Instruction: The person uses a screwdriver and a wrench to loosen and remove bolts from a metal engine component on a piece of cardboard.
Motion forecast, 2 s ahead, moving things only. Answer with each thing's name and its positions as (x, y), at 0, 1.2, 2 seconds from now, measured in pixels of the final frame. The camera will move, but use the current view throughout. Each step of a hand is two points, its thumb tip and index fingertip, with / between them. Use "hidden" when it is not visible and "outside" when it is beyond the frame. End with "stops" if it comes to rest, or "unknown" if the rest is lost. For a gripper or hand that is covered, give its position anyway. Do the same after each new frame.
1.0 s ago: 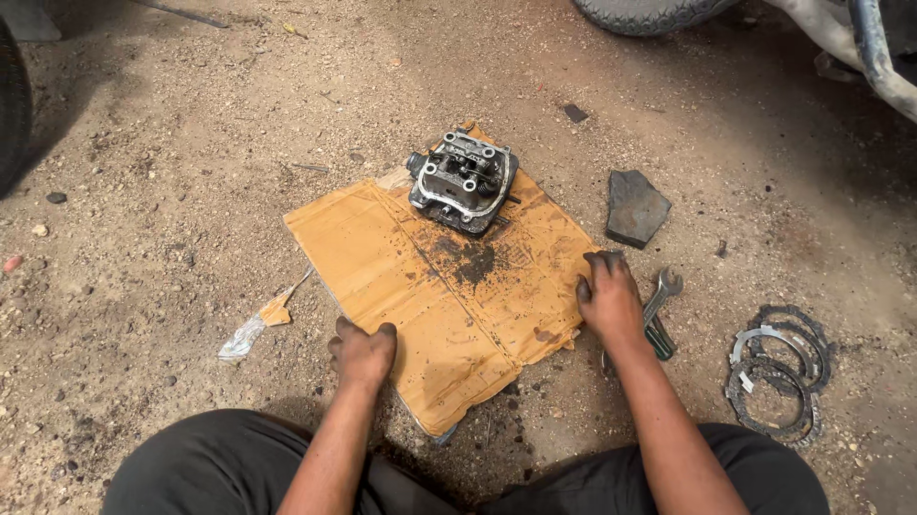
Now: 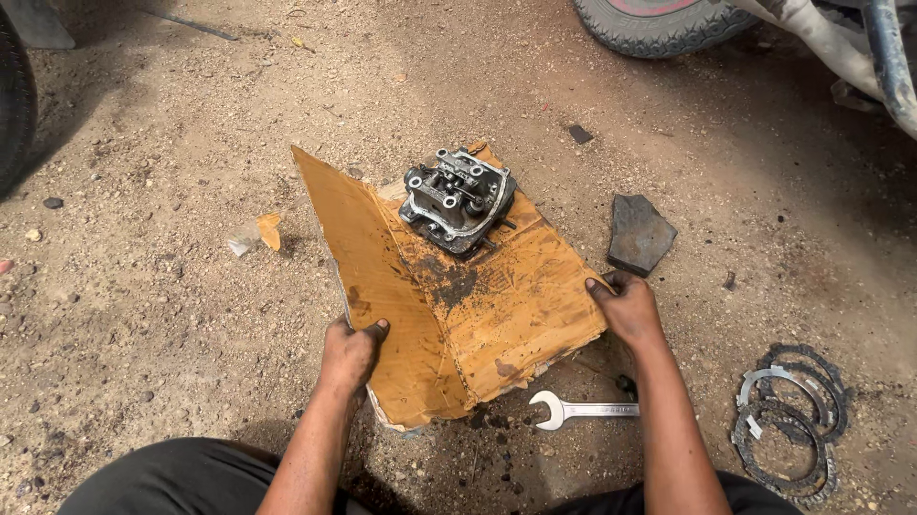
stained brown cardboard sheet: (447, 298) (497, 362) (508, 336)
metal engine cylinder head: (457, 200) (482, 226) (467, 166)
left hand: (384, 322)/(386, 313) (314, 325)/(320, 302) (301, 320)/(303, 291)
right hand: (590, 282)/(597, 286) (767, 282)/(768, 272) (862, 302)/(873, 298)

